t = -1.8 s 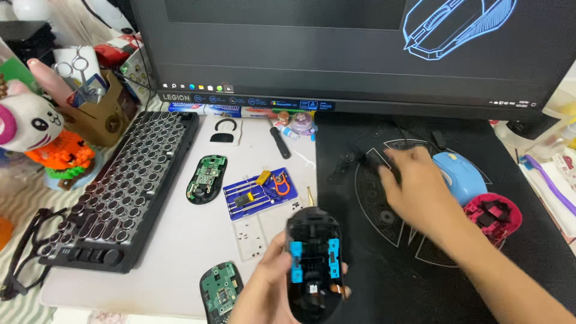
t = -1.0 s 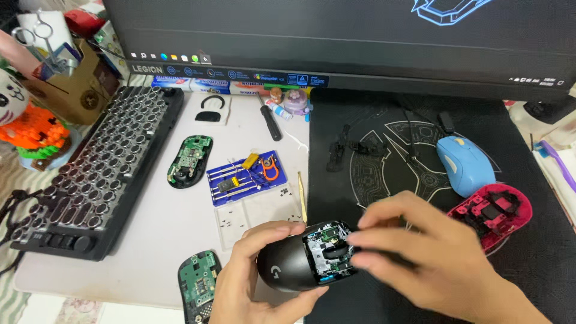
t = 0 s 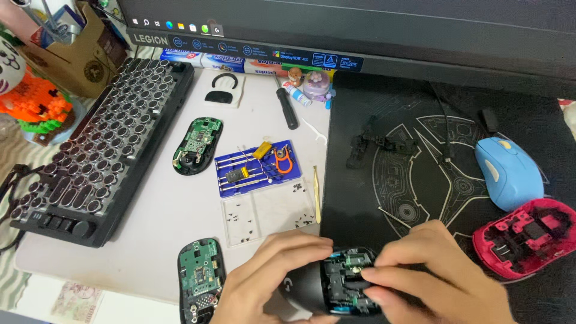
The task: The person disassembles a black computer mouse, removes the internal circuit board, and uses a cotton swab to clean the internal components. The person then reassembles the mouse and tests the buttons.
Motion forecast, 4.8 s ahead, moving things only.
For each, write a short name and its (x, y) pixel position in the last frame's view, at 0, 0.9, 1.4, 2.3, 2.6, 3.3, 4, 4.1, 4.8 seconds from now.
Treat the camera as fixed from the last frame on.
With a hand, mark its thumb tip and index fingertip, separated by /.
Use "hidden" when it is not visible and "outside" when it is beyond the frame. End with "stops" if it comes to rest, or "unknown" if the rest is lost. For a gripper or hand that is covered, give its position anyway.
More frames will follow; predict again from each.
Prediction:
black mouse top shell with scroll wheel: (331, 283) (334, 279) (334, 274) stops
thin silver precision screwdriver: (396, 220) (396, 220) (402, 212) (444, 214) (436, 214) (436, 219) (428, 243) (419, 245) (401, 250)
black mouse base with green circuit board: (201, 283) (201, 283) (201, 283) (201, 283) (200, 290) (178, 243) stops
left hand: (340, 312)/(334, 253) (341, 300)/(327, 254) (343, 297)/(329, 240) outside/(194, 231) outside/(187, 231) outside/(324, 233) (362, 293)/(350, 234) (361, 290)/(350, 232) (357, 289)/(348, 232)
right hand: (365, 285)/(360, 272) (397, 224)/(398, 201) (404, 226)/(392, 207) (439, 210)/(433, 205) (432, 206)/(428, 199) (414, 220)/(419, 213) (403, 250)/(408, 240) (393, 252)/(398, 246) (377, 256)/(400, 259)

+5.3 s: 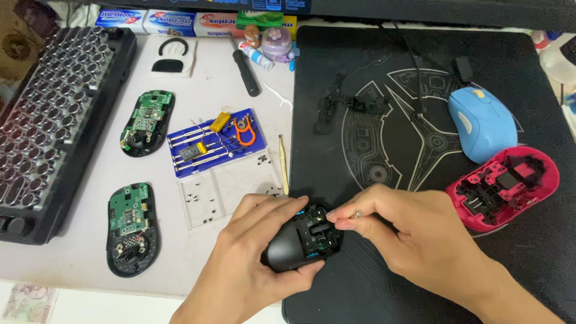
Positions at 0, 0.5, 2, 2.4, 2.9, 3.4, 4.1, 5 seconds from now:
black mouse top shell with scroll wheel: (302, 238) (303, 237) (298, 236) (309, 260) (300, 248) (295, 237) (296, 251) (305, 251)
thin silver precision screwdriver: (349, 217) (343, 210) hidden hidden hidden (345, 216) (352, 225) (362, 233)
left hand: (321, 261)/(307, 197) (320, 260)/(307, 197) (313, 262)/(294, 194) (312, 296)/(309, 229) (303, 285)/(281, 221) (312, 267)/(281, 200) (321, 279)/(273, 221) (316, 283)/(290, 215)
right hand: (349, 219)/(342, 219) (349, 220)/(331, 198) (349, 217)/(350, 219) (338, 192)/(346, 191) (260, 152)/(259, 159) (334, 236)/(328, 226) (340, 246)/(337, 234) (358, 237)/(371, 233)

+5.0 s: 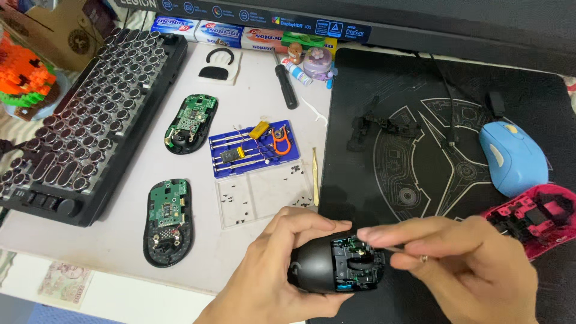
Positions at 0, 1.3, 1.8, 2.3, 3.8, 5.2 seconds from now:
thin silver precision screwdriver: (401, 252) (387, 243) (387, 242) (376, 232) (397, 214) (356, 211)
left hand: (351, 295)/(333, 227) (352, 296)/(333, 227) (351, 297)/(333, 223) (349, 295)/(319, 216) (352, 300)/(339, 204) (346, 306)/(317, 177)
right hand: (396, 256)/(412, 253) (385, 241)/(411, 255) (386, 239)/(414, 254) (385, 228)/(402, 234) (415, 199)/(419, 200) (342, 230)/(359, 238)

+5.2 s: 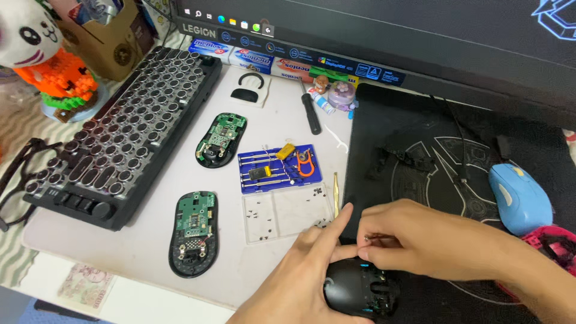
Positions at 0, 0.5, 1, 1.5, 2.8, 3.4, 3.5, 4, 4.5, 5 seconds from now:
black mouse top shell with scroll wheel: (360, 287) (373, 300) (376, 302) (361, 269) (342, 253) (356, 255) (363, 266) (363, 252) (359, 259) (359, 257)
thin silver precision screwdriver: (378, 237) (385, 216) (393, 194) (392, 229) hidden hidden hidden hidden hidden hidden
left hand: outside/(345, 201) (365, 292)/(376, 283) (364, 300)/(381, 275) (383, 309)/(356, 232) (376, 292)/(339, 230) (376, 307)/(353, 216) (355, 270)/(364, 226) (349, 271)/(359, 221) (342, 270)/(358, 226) (344, 277)/(359, 229)
right hand: (364, 254)/(380, 263) (333, 206)/(342, 218) (374, 199)/(356, 191) (389, 237)/(380, 218) (389, 253)/(369, 221) (396, 247)/(380, 224) (398, 239)/(381, 224) (398, 249)/(385, 227) (394, 250)/(381, 230) (393, 247)/(380, 222)

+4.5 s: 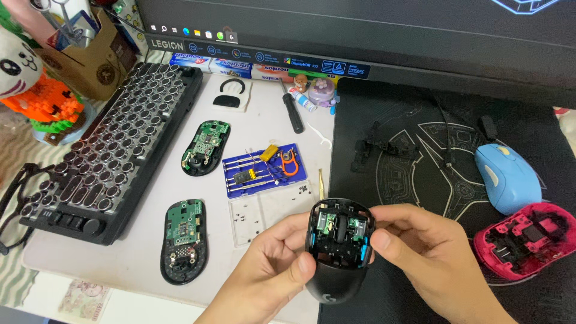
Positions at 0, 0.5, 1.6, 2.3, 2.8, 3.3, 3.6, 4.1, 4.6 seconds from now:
black mouse top shell with scroll wheel: (338, 250) (336, 248) (340, 256) (302, 256) (307, 256) (308, 257) (318, 261) (322, 264) (299, 245)
left hand: (312, 262)/(334, 218) (312, 268)/(334, 221) (310, 250)/(330, 229) (284, 210)/(340, 218) (266, 208)/(351, 243) (272, 205)/(348, 242) (281, 206)/(339, 223) (293, 227)/(339, 213) (273, 202)/(335, 217)
right hand: (375, 239)/(363, 220) (373, 236)/(360, 212) (375, 236)/(351, 239) (333, 312)/(308, 282) (347, 310)/(339, 293) (331, 304)/(334, 285) (328, 278)/(328, 273) (328, 286)/(329, 280) (377, 232)/(369, 228)

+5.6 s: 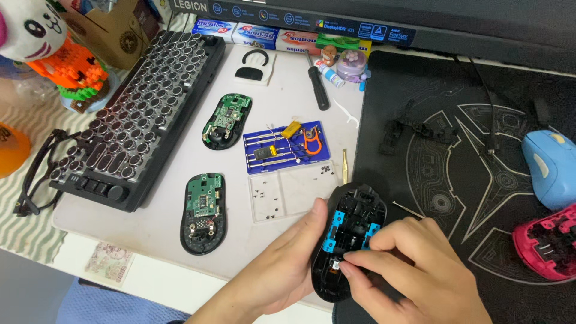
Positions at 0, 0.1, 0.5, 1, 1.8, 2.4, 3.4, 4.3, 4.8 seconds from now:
black mouse top shell with scroll wheel: (347, 241) (347, 242) (346, 241) (358, 237) (357, 233) (356, 231) (363, 227) (361, 236) (369, 250)
left hand: (321, 201)/(367, 203) (323, 204)/(371, 208) (322, 204)/(367, 206) (327, 207)/(368, 211) (327, 206)/(371, 214) (325, 207)/(372, 213) (370, 258)/(359, 199) (378, 271)/(343, 196) (393, 284)/(366, 211)
right hand: (340, 259)/(349, 255) (345, 263)/(347, 255) (348, 266)/(348, 256) (357, 251)/(357, 247) (341, 267)/(338, 273) (341, 263)/(334, 273) (437, 247)/(439, 259) (414, 231)/(397, 220) (415, 252)/(403, 236)

